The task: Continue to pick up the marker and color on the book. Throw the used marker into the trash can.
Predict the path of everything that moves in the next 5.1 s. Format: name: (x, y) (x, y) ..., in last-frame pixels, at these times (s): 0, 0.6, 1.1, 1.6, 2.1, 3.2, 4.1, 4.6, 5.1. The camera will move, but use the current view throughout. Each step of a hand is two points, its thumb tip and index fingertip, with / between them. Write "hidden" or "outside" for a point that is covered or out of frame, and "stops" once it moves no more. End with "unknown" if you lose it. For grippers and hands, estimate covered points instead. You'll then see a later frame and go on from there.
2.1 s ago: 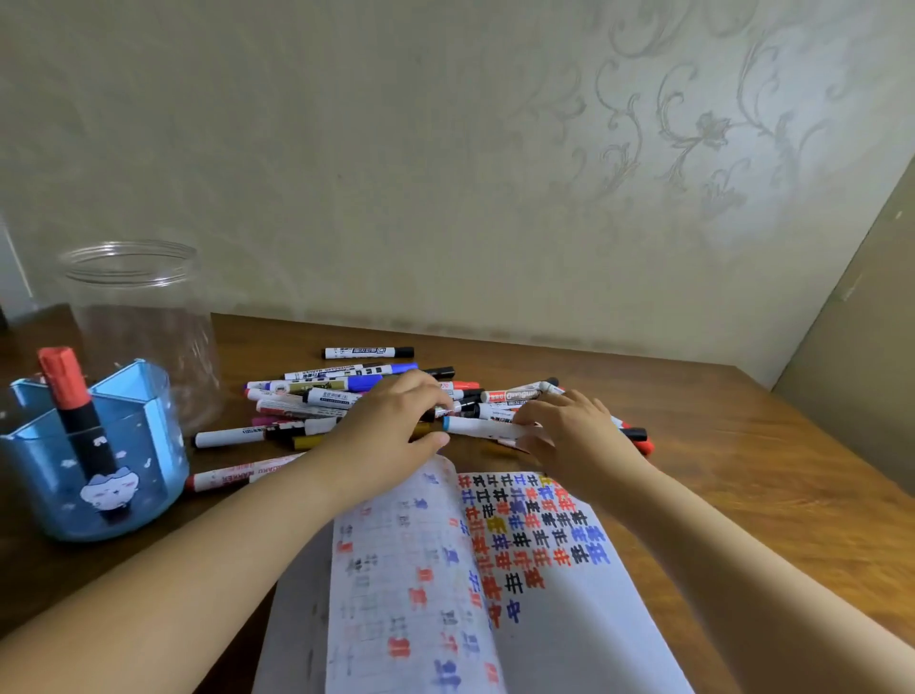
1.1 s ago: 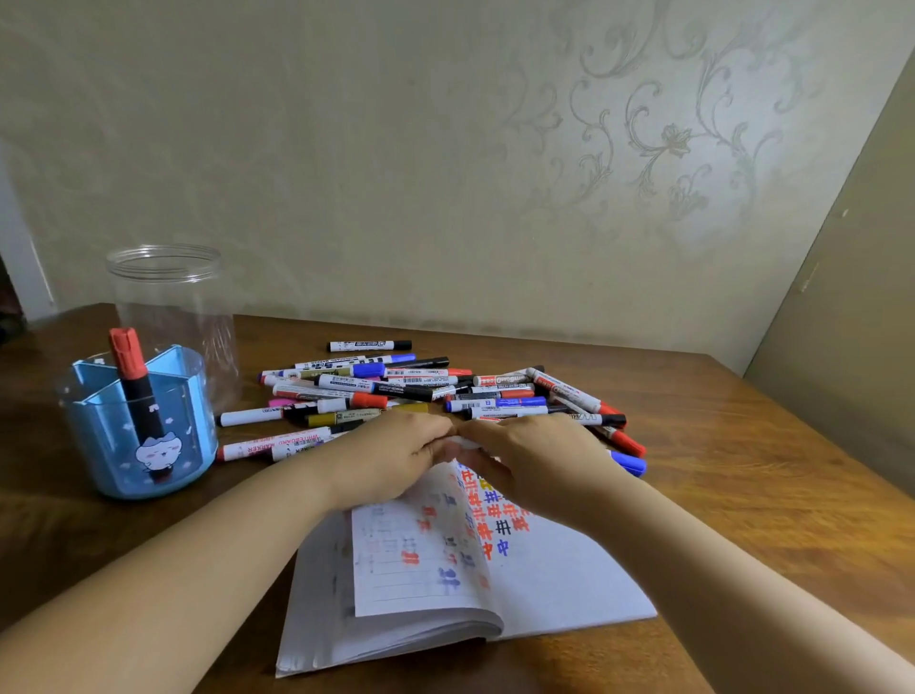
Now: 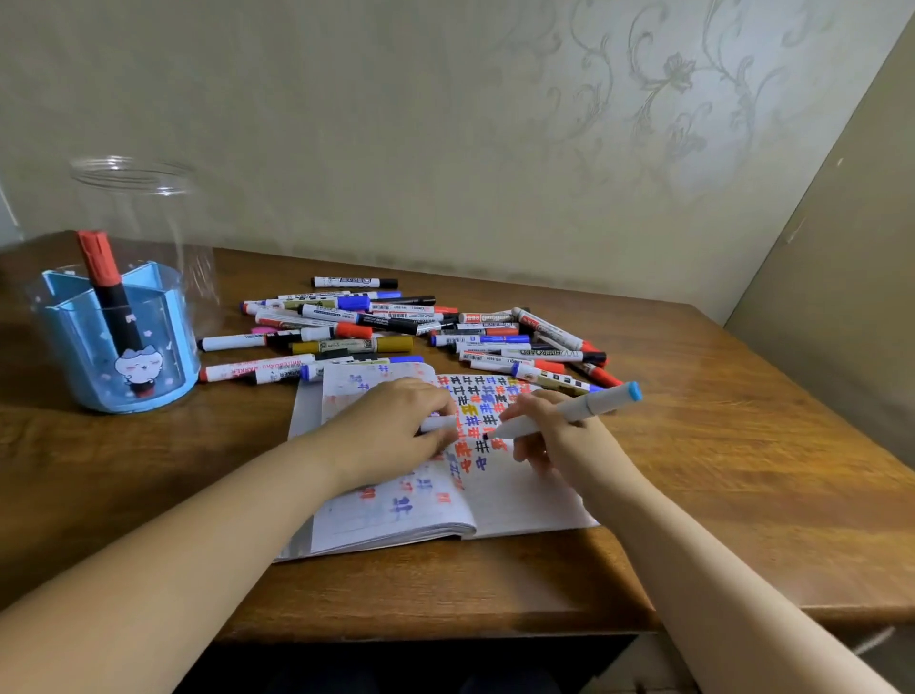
white marker with light blue end: (569, 411) (580, 426) (586, 425) (550, 360) (516, 361) hidden hidden hidden hidden
blue marker with gold label: (555, 379) (555, 379) (555, 379) (555, 379) (555, 379) (555, 379) (555, 379) (547, 334) (435, 310)
white and light blue marker cap: (437, 424) (439, 425) (438, 422) (433, 396) (441, 390) hidden hidden hidden hidden
blue marker cap: (606, 393) (606, 393) (606, 393) (606, 393) (606, 393) hidden hidden hidden (479, 359)
left hand: (461, 426)/(456, 424) (463, 422)/(461, 414) (460, 421)/(465, 406) (490, 393)/(499, 388) (461, 390)/(458, 407) unknown
right hand: (516, 388)/(499, 420) (507, 429)/(529, 445) (507, 424)/(527, 440) (472, 361)/(495, 374) (449, 361)/(462, 384) unknown

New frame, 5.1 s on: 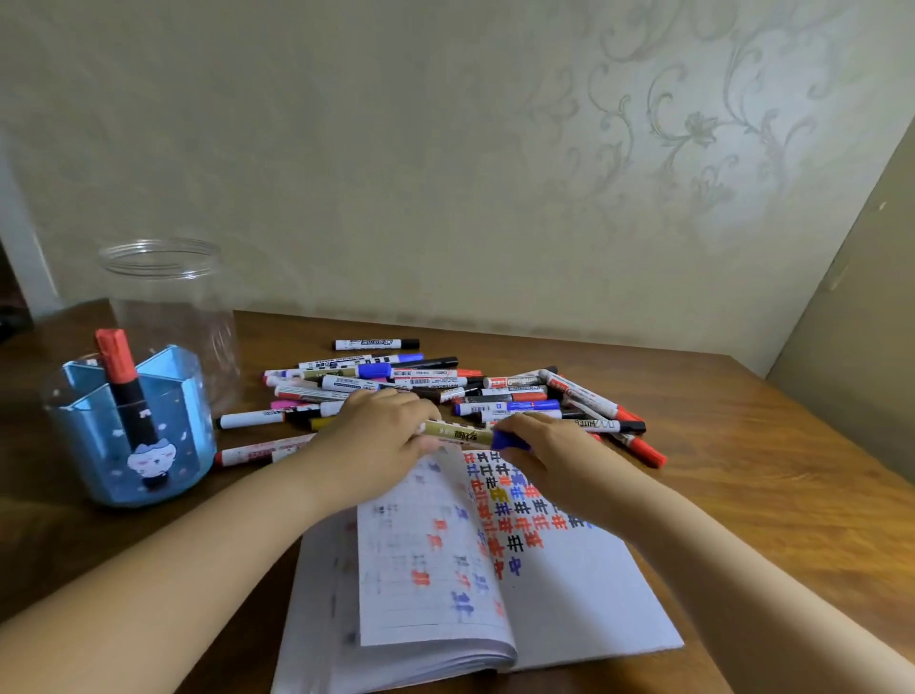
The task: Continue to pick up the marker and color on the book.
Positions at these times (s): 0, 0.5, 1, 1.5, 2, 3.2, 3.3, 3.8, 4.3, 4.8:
blue marker with gold label: (466, 435) (452, 449) (442, 441) (443, 440) (419, 419) (646, 568) (643, 570) (628, 591) (637, 591) (628, 590)
blue marker cap: (508, 441) hidden hidden hidden (489, 433) (487, 441) stops
left hand: (445, 428)/(448, 412) (445, 449)/(467, 429) (446, 453)/(438, 460) (456, 451)/(444, 460) (423, 429)/(435, 413) (500, 533)/(514, 533) (498, 532)/(523, 531) (492, 544)/(518, 534) (491, 541)/(519, 534) (488, 532)/(517, 527)
right hand: (496, 440)/(484, 423) (453, 455)/(456, 441) (454, 462)/(459, 451) (443, 467)/(453, 447) (502, 443)/(472, 411) (545, 515)/(564, 533) (548, 521)/(577, 540) (541, 528)/(572, 553) (552, 530)/(582, 551) (543, 524)/(569, 547)

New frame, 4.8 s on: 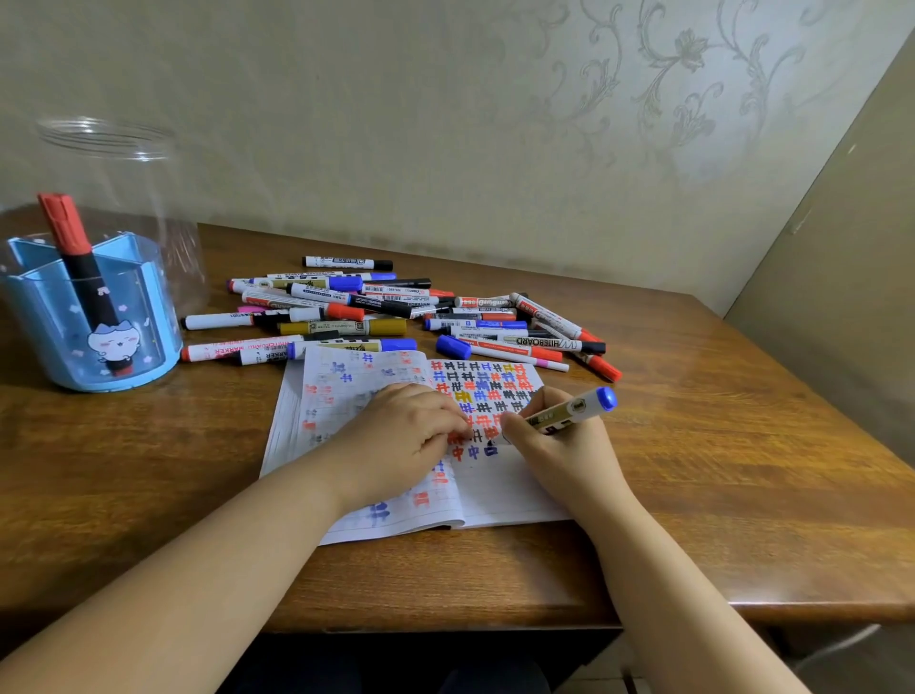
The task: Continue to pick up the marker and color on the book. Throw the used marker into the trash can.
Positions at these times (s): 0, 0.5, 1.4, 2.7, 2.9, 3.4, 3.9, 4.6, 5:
blue marker with gold label: (563, 414) (568, 336) (557, 293) (517, 301) (470, 284) hidden hidden hidden hidden
blue marker cap: (453, 348) (453, 348) (436, 313) (438, 342) (389, 329) hidden hidden hidden hidden
left hand: (451, 422)/(479, 421) (438, 361)/(453, 342) (432, 310)/(437, 294) (435, 350)/(451, 327) (386, 343)/(403, 312) unknown
right hand: (502, 415)/(523, 433) (514, 343)/(524, 362) (497, 288)/(496, 311) (448, 299)/(463, 329) (397, 285)/(414, 319) outside unknown

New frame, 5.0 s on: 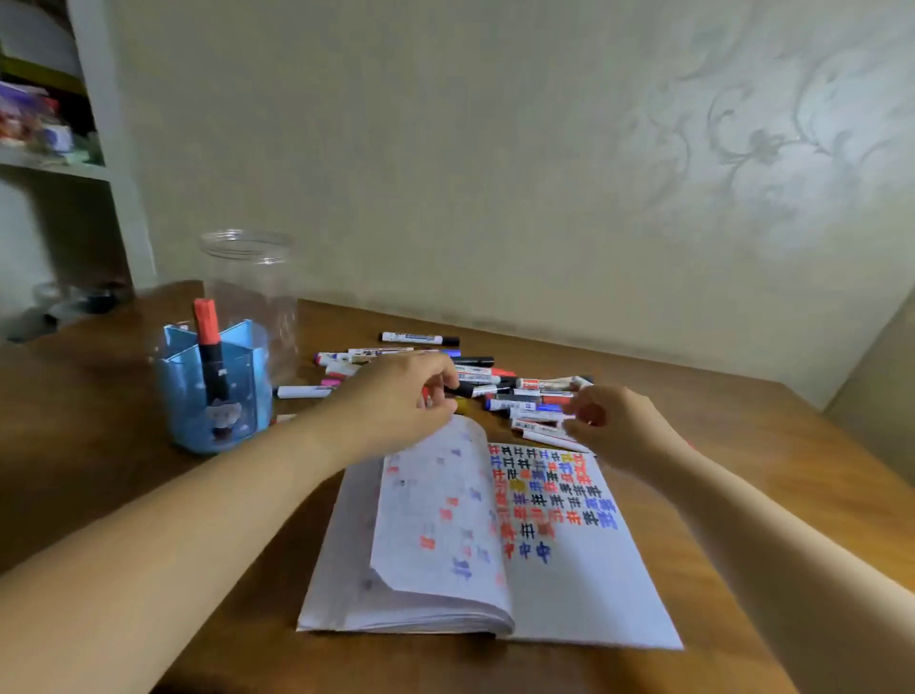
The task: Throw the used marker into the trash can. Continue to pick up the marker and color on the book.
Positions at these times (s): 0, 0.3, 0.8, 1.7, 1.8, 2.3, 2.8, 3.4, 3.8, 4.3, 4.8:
thin white and pink marker: (555, 441) (555, 441) (560, 396) (526, 423) (517, 429) (500, 442) (552, 453) (641, 495) (641, 520) (641, 534) (645, 535)
thin white marker cap: hidden hidden (577, 448) hidden hidden hidden (491, 439) (493, 484) (503, 497) stops
left hand: (451, 396)/(459, 388) (506, 434)/(508, 428) (518, 418)/(517, 423) (498, 429)/(500, 427) (499, 432)/(499, 430) (506, 441)/(495, 467) (510, 438)/(513, 444) (513, 486)/(510, 488) (518, 498)/(515, 503) (512, 501)/(515, 498) (513, 500)/(518, 497)
right hand: (565, 418)/(560, 412) (592, 443)/(582, 443) (564, 405)/(560, 409) (528, 418)/(526, 411) (518, 424)/(513, 411) (494, 444)/(491, 440) (541, 454)/(546, 432) (581, 480)/(574, 502) (579, 503)/(582, 522) (579, 519)/(598, 544) (588, 523)/(604, 545)

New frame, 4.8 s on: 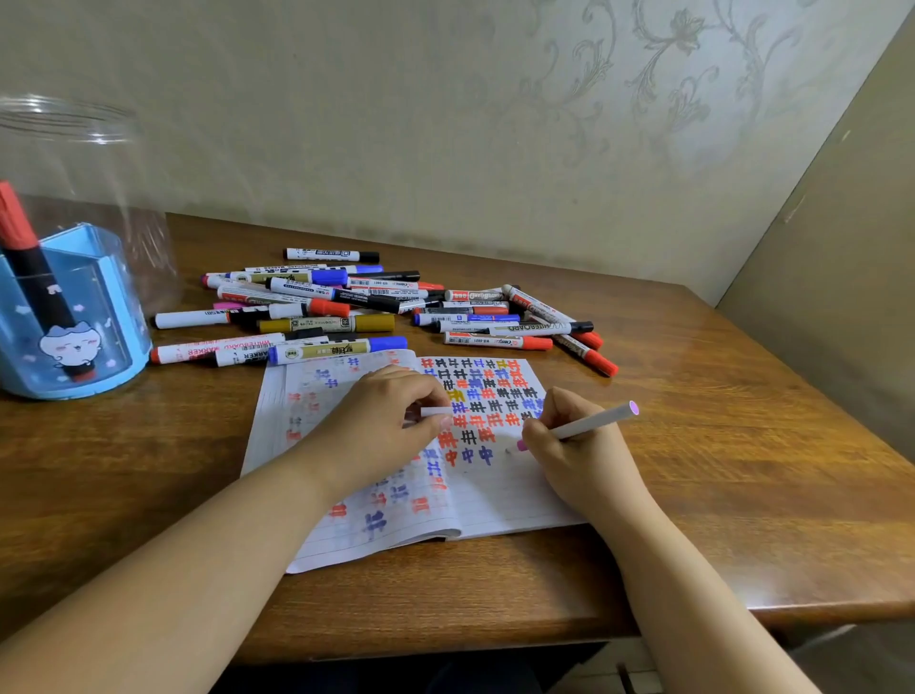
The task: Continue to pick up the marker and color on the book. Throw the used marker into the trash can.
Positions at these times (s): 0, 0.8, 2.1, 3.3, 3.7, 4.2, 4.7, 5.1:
thin white and pink marker: (580, 425) (524, 344) (67, 379) hidden hidden hidden hidden hidden
thin white marker cap: (436, 411) hidden outside hidden hidden hidden hidden hidden
left hand: (451, 409)/(456, 405) (445, 367)/(460, 367) outside/(12, 369) unknown
right hand: (527, 421)/(543, 439) (454, 340)/(468, 363) (168, 383)/(167, 385) unknown

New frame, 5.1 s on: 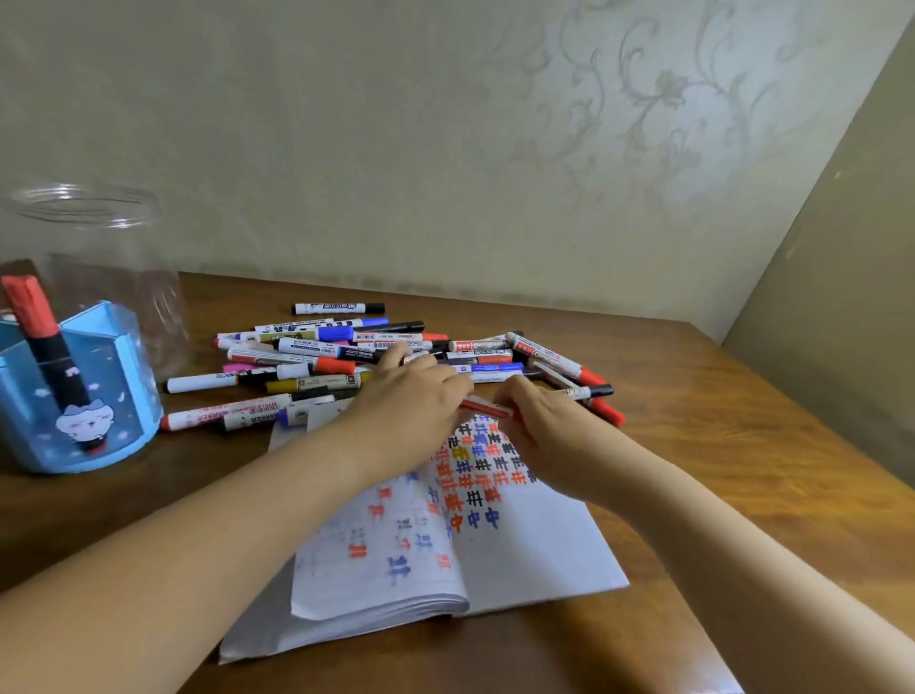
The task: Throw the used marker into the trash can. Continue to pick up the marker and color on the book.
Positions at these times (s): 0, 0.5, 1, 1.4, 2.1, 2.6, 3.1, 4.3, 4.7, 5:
white marker with red cap: (480, 405) (392, 429) (391, 419) (395, 416) (397, 415) (393, 407) (395, 404) (400, 411) (398, 409) hidden
left hand: (473, 398)/(479, 381) (394, 418)/(409, 419) (391, 409)/(412, 402) (395, 405)/(395, 419) (397, 408)/(388, 422) (410, 410)/(401, 431) (394, 416)/(385, 408) (407, 425)/(395, 407) (415, 403)/(403, 416) (410, 417)/(392, 442)
right hand: (499, 410)/(501, 412) (391, 433)/(397, 419) (389, 427)/(402, 416) (391, 419)/(410, 415) (395, 423)/(402, 411) (387, 411)/(421, 419) (418, 408)/(423, 400) (398, 425)/(424, 412) (403, 408)/(405, 404) (393, 429)/(426, 430)

